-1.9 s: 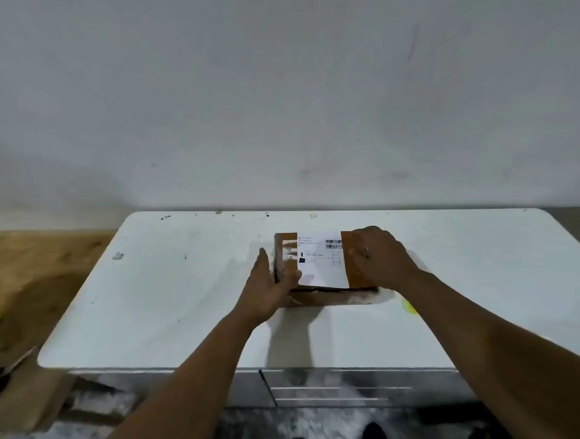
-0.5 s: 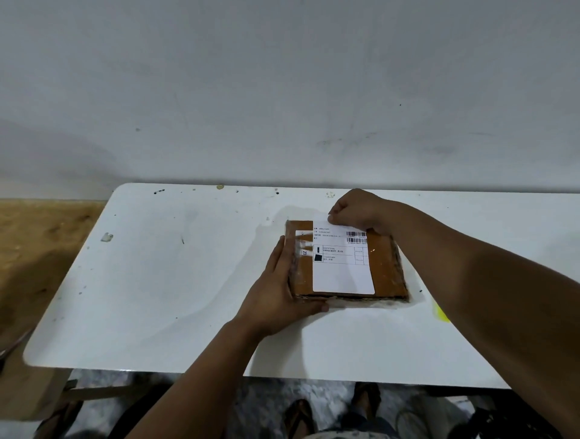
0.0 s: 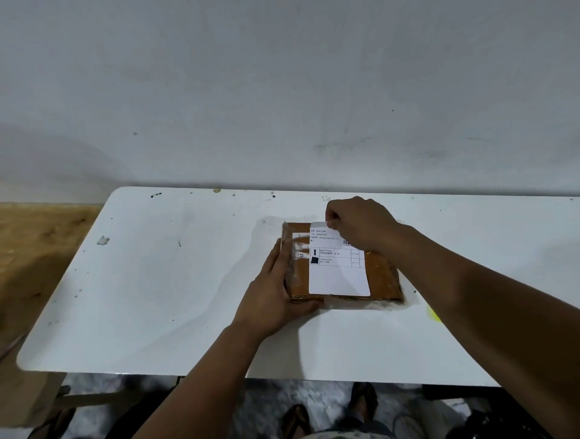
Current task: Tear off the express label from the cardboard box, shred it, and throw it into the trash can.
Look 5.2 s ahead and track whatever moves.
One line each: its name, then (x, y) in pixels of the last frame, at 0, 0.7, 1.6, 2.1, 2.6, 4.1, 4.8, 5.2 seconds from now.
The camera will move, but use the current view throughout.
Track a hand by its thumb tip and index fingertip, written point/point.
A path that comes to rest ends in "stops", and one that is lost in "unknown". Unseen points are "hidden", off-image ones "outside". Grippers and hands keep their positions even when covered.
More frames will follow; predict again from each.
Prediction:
brown cardboard box: (342, 264) (339, 262) (340, 260) (340, 260) (339, 258) (341, 258) (340, 251) (342, 253)
white paper shipping label: (338, 259) (336, 256) (339, 253) (337, 256) (340, 251) (342, 251) (342, 246) (348, 248)
left hand: (324, 302)/(289, 230) (330, 296)/(288, 225) (334, 297)/(287, 221) (334, 296)/(290, 225) (336, 298)/(290, 224) (333, 295)/(288, 220) (323, 278)/(317, 236) (320, 279)/(319, 242)
right hand: (334, 219)/(333, 223) (348, 219)/(341, 220) (351, 223)/(355, 229) (353, 232)/(351, 238) (354, 231)/(360, 237) (368, 242)/(365, 242) (371, 248)/(360, 236) (376, 249)/(375, 242)

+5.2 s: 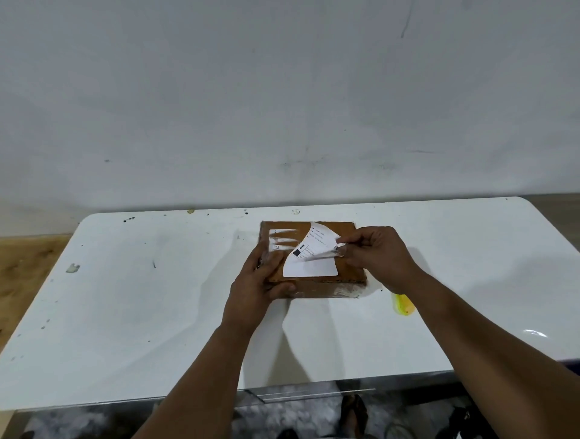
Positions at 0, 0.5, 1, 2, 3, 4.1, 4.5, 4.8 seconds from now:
white paper shipping label: (313, 251) (387, 221) (357, 236) outside outside outside outside outside
left hand: (293, 285)/(289, 250) (290, 279)/(279, 248) (306, 258)/(284, 218) outside outside outside outside outside
right hand: (341, 251)/(337, 244) (423, 211)/(424, 205) (390, 220)/(390, 214) outside outside outside outside outside

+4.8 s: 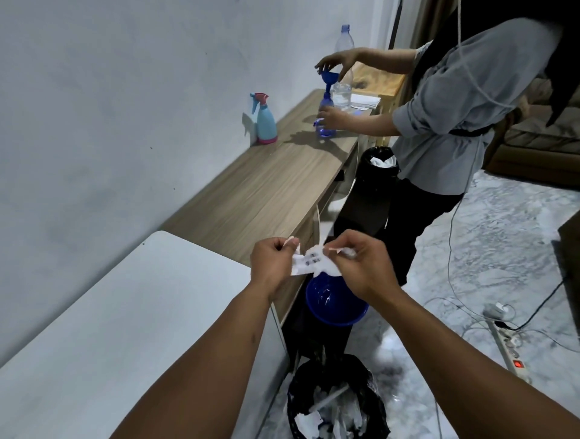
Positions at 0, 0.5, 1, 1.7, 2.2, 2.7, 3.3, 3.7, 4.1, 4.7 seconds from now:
white paper shipping label: (314, 262) (329, 257) (322, 272) (326, 273) (332, 292) (329, 300) (338, 330) (343, 355) (341, 384) (344, 389)
left hand: (294, 238)/(299, 250) (326, 233)/(333, 245) (319, 239)/(328, 252) (306, 262)/(311, 260) (327, 286)/(328, 281) (325, 282)/(321, 267) (332, 322)/(332, 316) (329, 349)/(327, 339) (326, 378)/(327, 375) (328, 378)/(333, 381)
right hand: (326, 250)/(328, 252) (341, 240)/(342, 242) (325, 244)/(327, 250) (347, 267)/(346, 259) (338, 281)/(342, 270) (333, 293)/(330, 287) (336, 325)/(334, 323) (352, 351)/(350, 339) (356, 375)/(353, 370) (362, 382)/(353, 375)

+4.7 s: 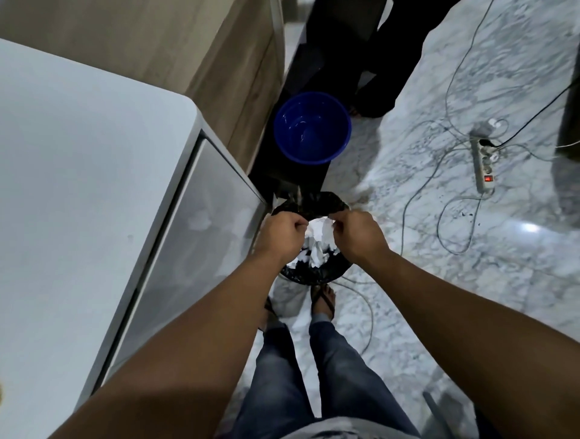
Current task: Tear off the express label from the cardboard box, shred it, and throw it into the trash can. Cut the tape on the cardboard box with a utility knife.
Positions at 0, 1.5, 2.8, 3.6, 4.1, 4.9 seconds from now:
white paper shipping label: (320, 232) (290, 242) hidden hidden hidden hidden
left hand: (301, 224)/(307, 225) (279, 238)/(281, 229) outside outside outside outside
right hand: (340, 224)/(330, 217) (310, 237)/(305, 233) outside outside outside outside

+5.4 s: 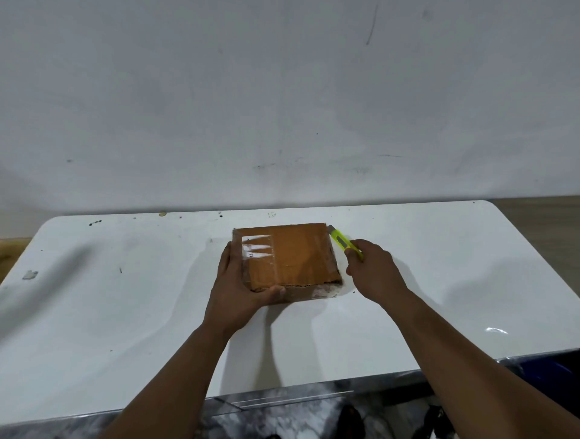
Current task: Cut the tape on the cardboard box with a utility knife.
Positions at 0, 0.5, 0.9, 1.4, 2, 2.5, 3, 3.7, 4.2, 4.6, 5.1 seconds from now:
brown cardboard box: (287, 262) (286, 263) (286, 263) (288, 264) (287, 261) (288, 261) (288, 260) (285, 254) stops
yellow-green utility knife: (347, 244) (344, 244) (346, 256) (353, 266) (352, 266) (355, 276) (357, 258) (354, 295) (352, 287) stops
left hand: (287, 288)/(239, 227) (285, 287)/(236, 227) (285, 284)/(236, 228) (286, 284)/(239, 228) (285, 284)/(236, 227) (286, 284)/(237, 229) (289, 285)/(238, 228) (285, 278)/(240, 223) (283, 278)/(240, 223) stops
right hand: (351, 247)/(346, 252) (349, 250)/(352, 261) (360, 266)/(358, 271) (370, 275)/(371, 282) (366, 274)/(368, 282) (383, 282)/(379, 285) (362, 272)/(360, 267) (360, 313)/(355, 297) (361, 308)/(358, 295) (359, 307)/(356, 302) (358, 309)/(355, 306)

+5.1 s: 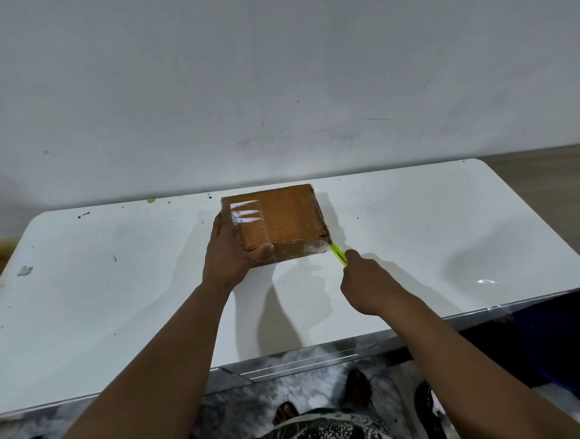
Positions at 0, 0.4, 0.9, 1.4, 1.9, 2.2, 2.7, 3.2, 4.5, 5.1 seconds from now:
brown cardboard box: (275, 224) (275, 223) (275, 223) (275, 224) (275, 223) (275, 223) (274, 224) (273, 223) (253, 214) (253, 214)
yellow-green utility knife: (340, 254) (343, 269) (344, 263) (344, 264) (339, 265) (338, 264) (333, 264) (355, 265) (316, 254) (317, 257)
left hand: (275, 246)/(227, 199) (276, 246)/(227, 197) (274, 245)/(229, 197) (271, 245)/(232, 195) (269, 246)/(231, 195) (270, 247)/(233, 195) (269, 247)/(233, 195) (257, 249)/(228, 193) (267, 253)/(229, 200) (263, 249)/(223, 198)
right hand: (351, 273)/(348, 270) (352, 286)/(350, 275) (350, 278)/(348, 265) (349, 277)/(346, 272) (342, 280)/(342, 270) (343, 277)/(341, 270) (343, 285)/(339, 275) (362, 278)/(362, 280) (319, 267)/(316, 264) (320, 271)/(318, 266)

